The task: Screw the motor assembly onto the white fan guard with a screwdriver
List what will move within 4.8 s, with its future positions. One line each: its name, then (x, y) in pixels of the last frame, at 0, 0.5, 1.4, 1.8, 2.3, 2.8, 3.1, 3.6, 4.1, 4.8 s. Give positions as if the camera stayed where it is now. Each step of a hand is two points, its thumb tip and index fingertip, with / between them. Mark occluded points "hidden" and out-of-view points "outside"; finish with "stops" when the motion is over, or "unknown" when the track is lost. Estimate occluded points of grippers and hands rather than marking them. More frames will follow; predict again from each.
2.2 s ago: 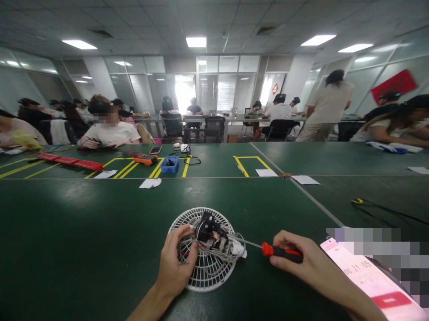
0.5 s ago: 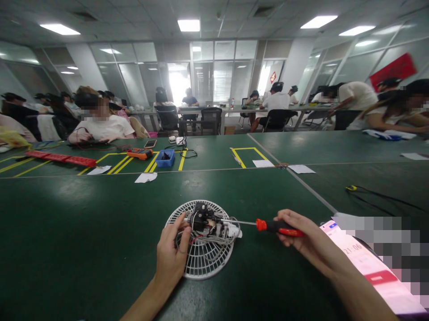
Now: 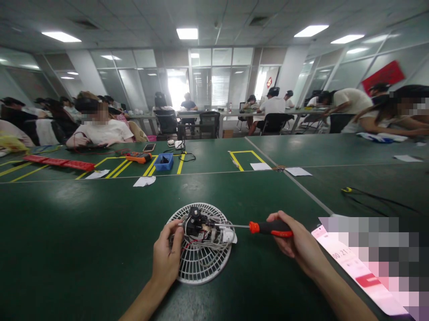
red and black screwdriver: (261, 228) (262, 220) (258, 219) (260, 220) (261, 220) (260, 215) (258, 215) (260, 216) (260, 217) (260, 220)
right hand: (276, 208)/(268, 221) (277, 212)/(275, 214) (278, 217)/(270, 213) (279, 211)/(274, 214) (281, 220)/(278, 210) (280, 215)/(273, 202) (275, 215)/(271, 200) (288, 211)/(273, 202) (289, 213)/(275, 205) (286, 217)/(279, 211)

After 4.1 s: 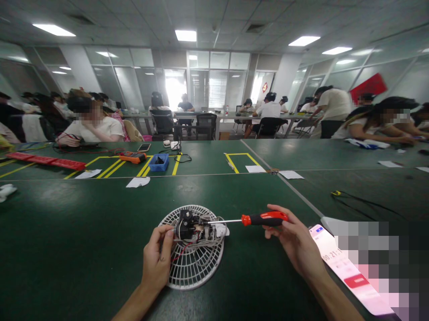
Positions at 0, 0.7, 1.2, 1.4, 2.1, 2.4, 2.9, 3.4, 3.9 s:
right hand: (281, 216)/(268, 208) (278, 219)/(272, 214) (272, 217)/(269, 216) (273, 226)/(270, 214) (276, 218)/(268, 217) (269, 216)/(266, 218) (274, 210)/(265, 216) (277, 211)/(268, 215) (276, 213)/(268, 213)

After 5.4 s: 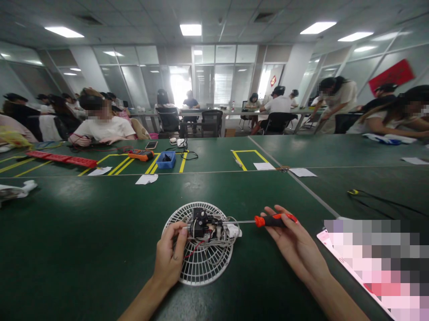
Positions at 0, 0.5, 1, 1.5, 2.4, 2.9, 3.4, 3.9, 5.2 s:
right hand: (283, 211)/(278, 207) (276, 215)/(275, 210) (279, 212)/(273, 208) (277, 220)/(276, 210) (281, 215)/(274, 210) (276, 212)/(275, 214) (278, 221)/(279, 213) (279, 221)/(280, 213) (289, 210)/(278, 215)

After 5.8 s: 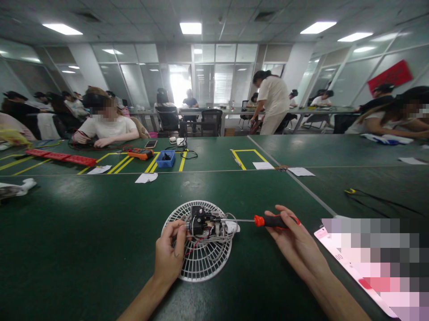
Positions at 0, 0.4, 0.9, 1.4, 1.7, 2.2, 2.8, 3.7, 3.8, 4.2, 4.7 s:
right hand: (280, 211)/(279, 207) (286, 206)/(274, 212) (281, 217)/(278, 211) (280, 229)/(278, 211) (280, 219)/(277, 209) (284, 216)/(277, 212) (286, 221)/(282, 211) (287, 208)/(276, 213) (284, 207)/(275, 215) (293, 216)/(281, 214) (285, 210)/(275, 216)

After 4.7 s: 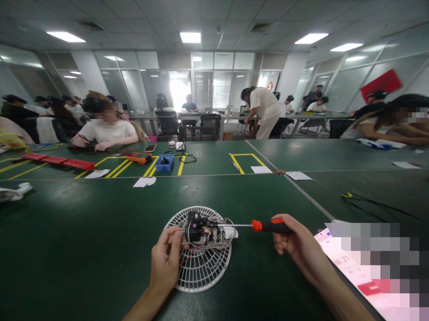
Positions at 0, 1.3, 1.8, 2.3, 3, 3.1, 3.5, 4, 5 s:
red and black screwdriver: (264, 226) (263, 228) (265, 227) (264, 225) (268, 223) (273, 223) (287, 245) (272, 235) hidden
left hand: (181, 232)/(183, 232) (181, 233)/(182, 233) (182, 233)/(183, 234) (182, 233)/(183, 233) (183, 233)/(184, 233) (184, 232)/(184, 232) (184, 234)/(184, 229) (181, 240)/(182, 230) (206, 225)/(198, 209)
right hand: (282, 215)/(273, 221) (279, 214)/(273, 222) (287, 230)/(281, 217) (281, 225)/(279, 213) (280, 212)/(281, 217) (287, 210)/(287, 216) (281, 210)/(277, 222) (256, 224)/(256, 218) (250, 235)/(242, 233)

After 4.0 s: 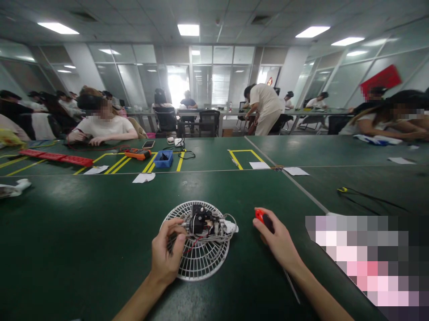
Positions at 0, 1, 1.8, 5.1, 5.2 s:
white fan guard with motor assembly: (196, 239) (196, 240) (112, 242) hidden hidden
left hand: (181, 232)/(182, 223) (205, 218)/(197, 203) (113, 218)/(106, 209) unknown
right hand: (254, 217)/(254, 211) (248, 228)/(240, 226) (231, 245)/(225, 248) (252, 229)/(246, 217) (256, 226)/(251, 215)

